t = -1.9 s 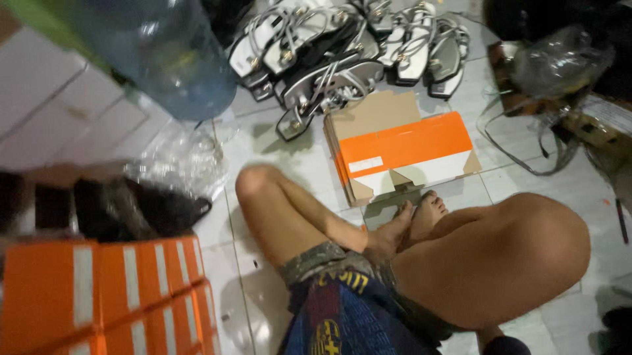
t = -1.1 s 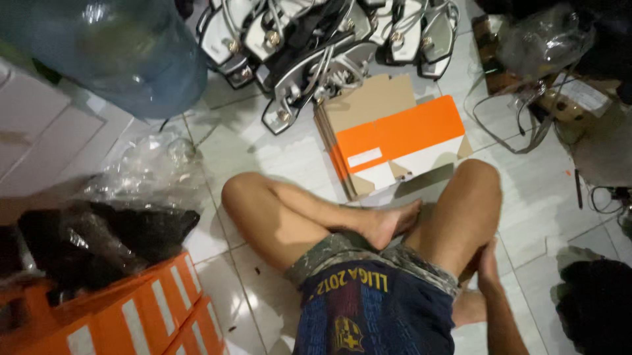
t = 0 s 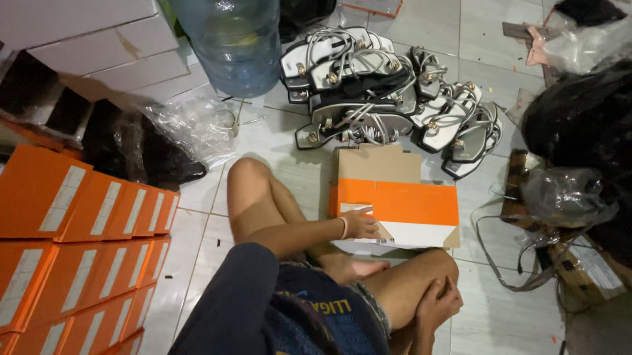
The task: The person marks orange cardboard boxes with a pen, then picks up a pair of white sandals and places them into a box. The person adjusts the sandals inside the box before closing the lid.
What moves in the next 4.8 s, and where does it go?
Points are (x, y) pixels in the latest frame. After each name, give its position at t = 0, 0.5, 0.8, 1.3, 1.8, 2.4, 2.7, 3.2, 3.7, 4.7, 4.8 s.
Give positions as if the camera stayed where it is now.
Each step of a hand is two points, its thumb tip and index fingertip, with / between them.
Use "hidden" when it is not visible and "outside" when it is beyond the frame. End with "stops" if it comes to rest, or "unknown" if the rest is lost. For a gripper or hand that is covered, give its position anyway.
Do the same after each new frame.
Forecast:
orange cardboard shoe box: (397, 204) (409, 201) (401, 209) (394, 212) (393, 214) (389, 214) (385, 216) (387, 205) (381, 196) stops
left hand: (377, 235)/(390, 237) (378, 249)/(388, 240) (358, 218)/(353, 181) (355, 203)/(370, 191) (359, 203)/(367, 187) (364, 215)/(362, 192) (367, 208)/(359, 193) (326, 159)/(334, 156) (353, 150)/(352, 155) (303, 163)/(286, 153) (307, 157)/(284, 148)
right hand: (437, 278)/(450, 276) (403, 259)/(422, 245) (396, 238)/(408, 236) (387, 215)/(409, 204) (396, 214)/(403, 210) (402, 232)/(406, 225) (407, 219)/(431, 203) (422, 225)/(434, 233) (394, 248)/(408, 224) (369, 131)/(359, 109) (380, 129)/(367, 102)

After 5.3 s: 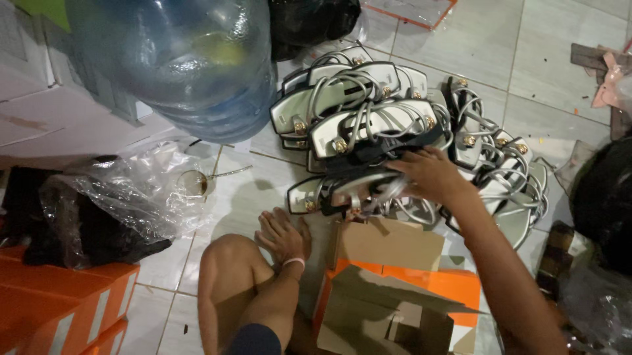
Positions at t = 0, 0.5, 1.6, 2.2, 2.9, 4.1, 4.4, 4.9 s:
white strappy sandal: (321, 104) (321, 104) outside outside outside (380, 329) (372, 318) (373, 318)
left hand: (295, 217)/(275, 203) (305, 224)/(278, 209) (296, 226)/(288, 220) (344, 349)/(354, 331) outside (352, 299)/(355, 287) (354, 313)/(359, 287) (361, 327)/(357, 314)
right hand: (401, 196)/(388, 159) (344, 112)/(341, 57) outside outside outside outside outside outside

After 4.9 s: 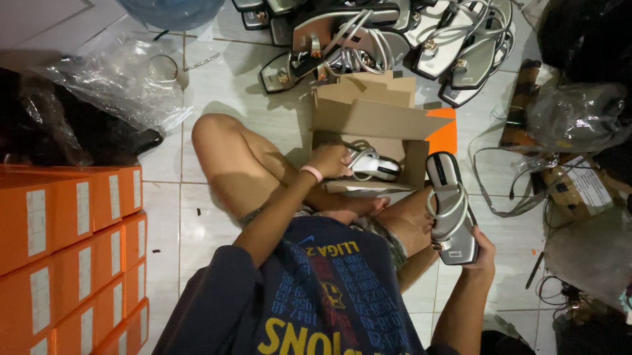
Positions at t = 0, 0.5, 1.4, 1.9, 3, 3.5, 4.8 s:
white strappy sandal: (362, 163) (362, 166) (363, 165) (362, 164) (366, 165) (405, 165) (400, 162)
white strappy sandal: (451, 208) (446, 204) (438, 200) (437, 198) (439, 198) (442, 202) (437, 203)
left hand: (353, 174)/(348, 166) (356, 164)/(356, 163) (366, 159)/(358, 152) (369, 161)/(362, 156) (373, 164)/(370, 163) (402, 188)/(403, 185) (401, 186)/(393, 181)
right hand: (479, 219)/(460, 212) (475, 221)/(458, 210) (464, 220)/(446, 208) (458, 222)/(441, 209) (456, 224)/(436, 211) (452, 223)/(436, 209) (447, 223)/(432, 211)

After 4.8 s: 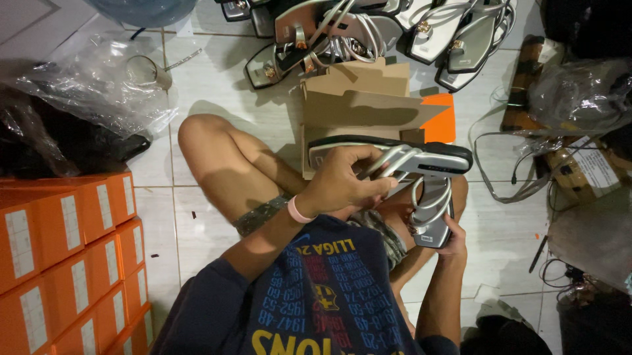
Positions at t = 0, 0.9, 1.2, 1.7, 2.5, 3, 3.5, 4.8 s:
white strappy sandal: (391, 160) (392, 160) (392, 160) (387, 156) (389, 177) (385, 179) (387, 180) (385, 186)
white strappy sandal: (432, 202) (406, 219) (405, 219) (403, 236) stops
left hand: (393, 185)/(386, 179) (396, 192)/(389, 181) (394, 187)/(391, 178) (394, 194)/(389, 177) (394, 215)/(397, 192) (393, 218)/(394, 196) stops
right hand: (448, 212)/(431, 200) (414, 223)/(407, 220) (414, 222)/(407, 220) (452, 206)/(458, 190) (402, 210)/(404, 200) (409, 194)/(413, 199) (402, 199)/(411, 202) (403, 204)/(434, 220)

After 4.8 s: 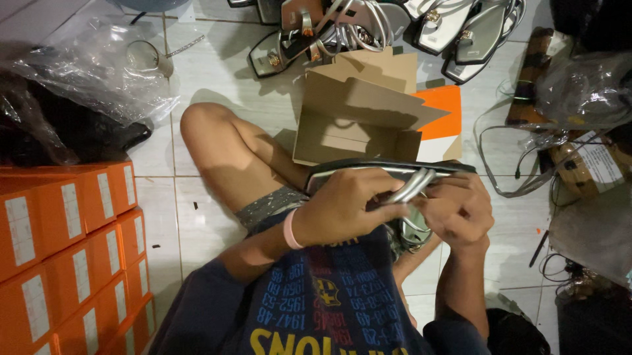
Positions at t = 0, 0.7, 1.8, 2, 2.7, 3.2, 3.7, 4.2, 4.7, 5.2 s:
white strappy sandal: (393, 177) (408, 166) (368, 136) (357, 141) (347, 147) stops
white strappy sandal: (412, 225) (412, 225) (409, 207) (409, 206) (415, 207) (405, 195) (404, 193) (400, 186) (390, 186) (400, 176)
left hand: (400, 214)/(403, 190) (394, 197)/(408, 177) (359, 140)/(363, 130) (359, 135)/(363, 124) (367, 150)/(366, 144) (389, 234)/(394, 228) (383, 212)/(386, 210) (375, 208)/(371, 203) (379, 215)/(383, 214) (374, 192)/(374, 197)
right hand: (410, 197)/(442, 213) (438, 216)/(442, 209) (420, 237)/(427, 215) (418, 235)/(424, 215) (426, 231)/(430, 218) (421, 214)/(427, 200) (419, 212)/(424, 197) (417, 208)/(421, 194) (411, 204)/(415, 190) (419, 195)/(424, 182)

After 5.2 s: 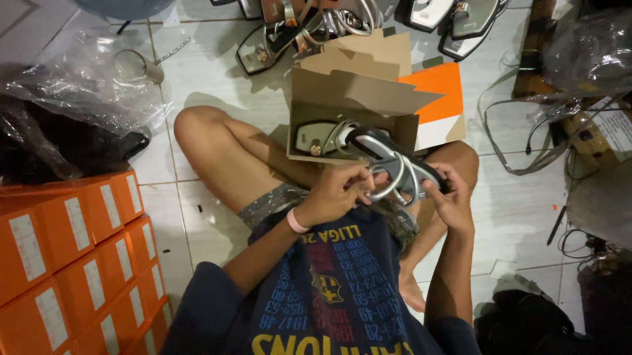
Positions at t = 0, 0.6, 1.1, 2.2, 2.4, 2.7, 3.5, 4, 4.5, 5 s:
white strappy sandal: (342, 139) (342, 139) (342, 139) (342, 139) (342, 139) (346, 135) (357, 131) (369, 145) (357, 99) (356, 98)
white strappy sandal: (397, 165) (405, 161) (361, 140) (392, 158) (477, 157) hidden hidden hidden hidden hidden
left hand: (373, 182)/(373, 188) (349, 208)/(344, 207) (326, 149)/(342, 119) (340, 134)/(356, 153) (338, 127)/(352, 133) (330, 130)/(323, 120) (329, 138)/(327, 119) (332, 165)/(342, 134) (353, 141)/(340, 109) (345, 136)/(335, 111)
right hand: (423, 180)/(427, 167) (427, 178)/(434, 165) (403, 156)/(392, 146) (432, 176)/(432, 169) (486, 161)/(478, 153) (443, 151)/(446, 143) (384, 142)/(376, 135) (446, 143)/(433, 142) (364, 145)/(372, 131) (379, 128)/(379, 127)

